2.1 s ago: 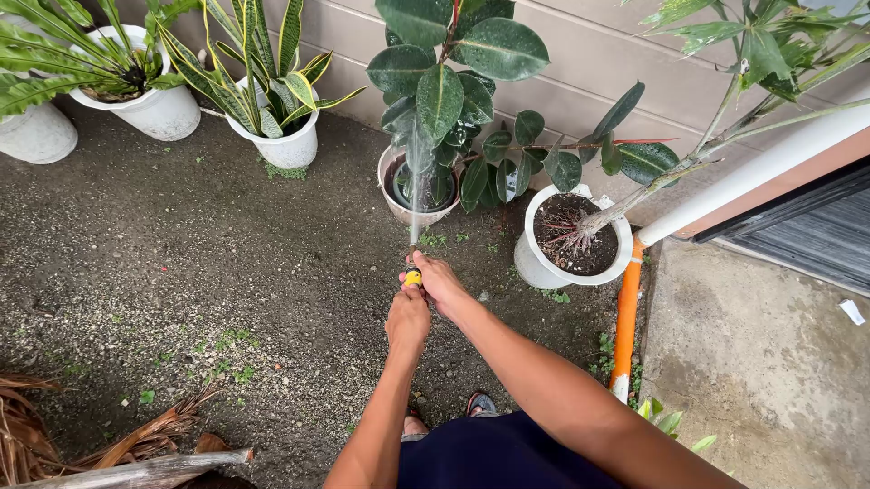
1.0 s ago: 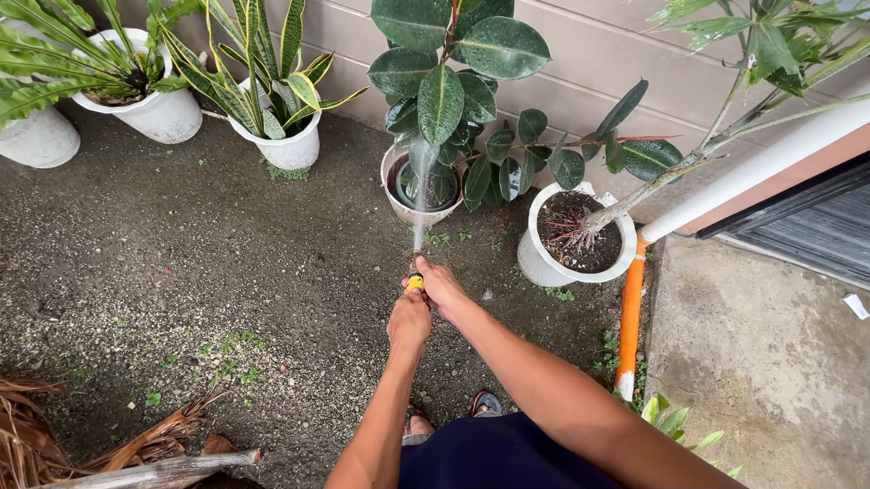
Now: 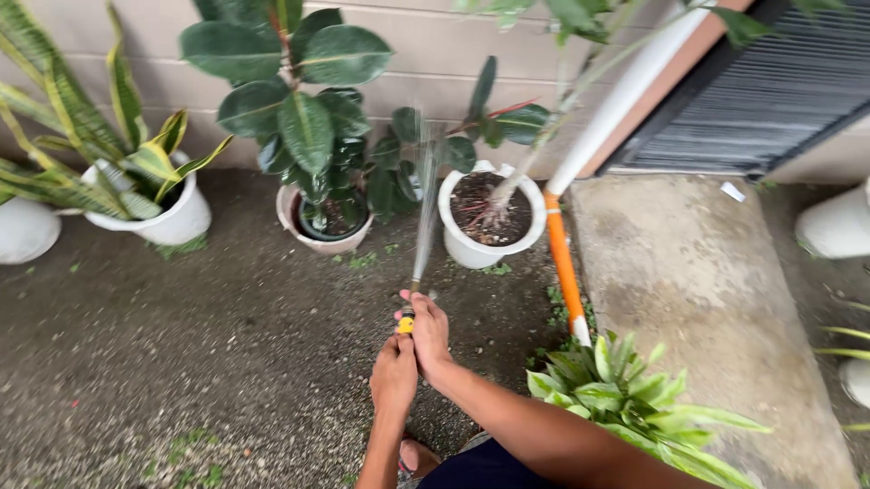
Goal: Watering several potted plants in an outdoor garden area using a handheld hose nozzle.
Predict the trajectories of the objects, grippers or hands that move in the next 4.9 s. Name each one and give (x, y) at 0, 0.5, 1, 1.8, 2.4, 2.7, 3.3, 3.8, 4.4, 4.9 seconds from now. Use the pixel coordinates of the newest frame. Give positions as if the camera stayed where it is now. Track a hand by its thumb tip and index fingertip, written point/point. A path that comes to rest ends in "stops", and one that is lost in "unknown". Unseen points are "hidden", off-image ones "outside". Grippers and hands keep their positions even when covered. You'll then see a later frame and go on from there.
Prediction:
garden hose with yellow nozzle: (406, 323) (498, 328) (545, 328) (549, 329) stops
left hand: (401, 333)/(404, 342) (496, 338)/(496, 349) (544, 340)/(538, 342) (548, 341)/(547, 352) (548, 343)/(552, 356) (546, 345)/(549, 354) (546, 345)/(548, 354) (548, 344)/(543, 347) (553, 344)/(549, 350) (553, 342)/(551, 351)
right hand: (418, 296)/(402, 296) (512, 298)/(493, 294) (558, 298)/(538, 293) (558, 300)/(540, 300) (549, 300)/(539, 302) (545, 301)/(537, 304) (550, 297)/(538, 301) (551, 297)/(542, 302) stops

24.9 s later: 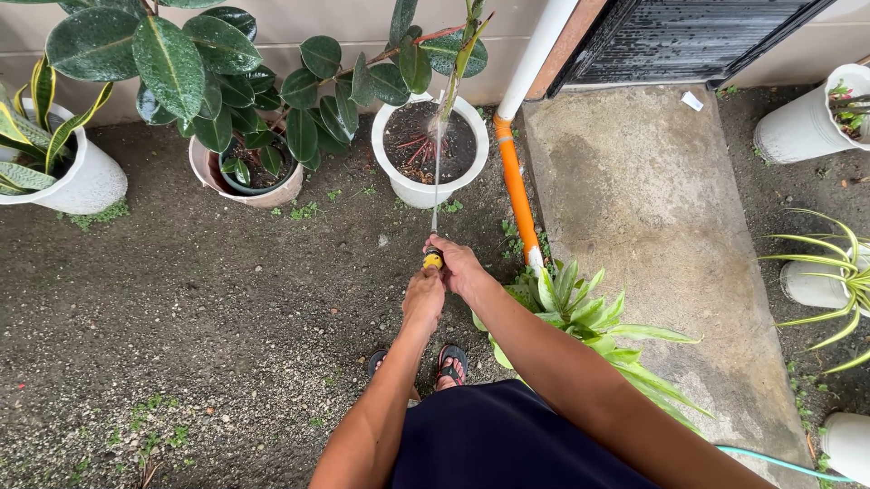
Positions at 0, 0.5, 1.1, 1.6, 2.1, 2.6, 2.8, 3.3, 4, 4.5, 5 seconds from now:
garden hose with yellow nozzle: (432, 259) (431, 258) (433, 259) (435, 259) (434, 257) (435, 256) (435, 255) (433, 255) (428, 259) (426, 264) (333, 247)
left hand: (427, 264)/(429, 276) (427, 263)/(431, 277) (426, 263)/(431, 280) (427, 263)/(436, 280) (428, 261)/(436, 279) (428, 259)/(436, 277) (428, 258)/(436, 277) (428, 261)/(427, 270) (421, 266)/(423, 278) (420, 270)/(420, 276) (328, 259)/(348, 271)
right hand: (433, 234)/(427, 243) (432, 234)/(426, 243) (432, 234)/(427, 243) (435, 233)/(431, 244) (436, 232)/(428, 243) (435, 230)/(430, 240) (436, 229)/(430, 239) (437, 225)/(430, 236) (436, 231)/(427, 242) (433, 236)/(422, 246) (338, 219)/(326, 233)

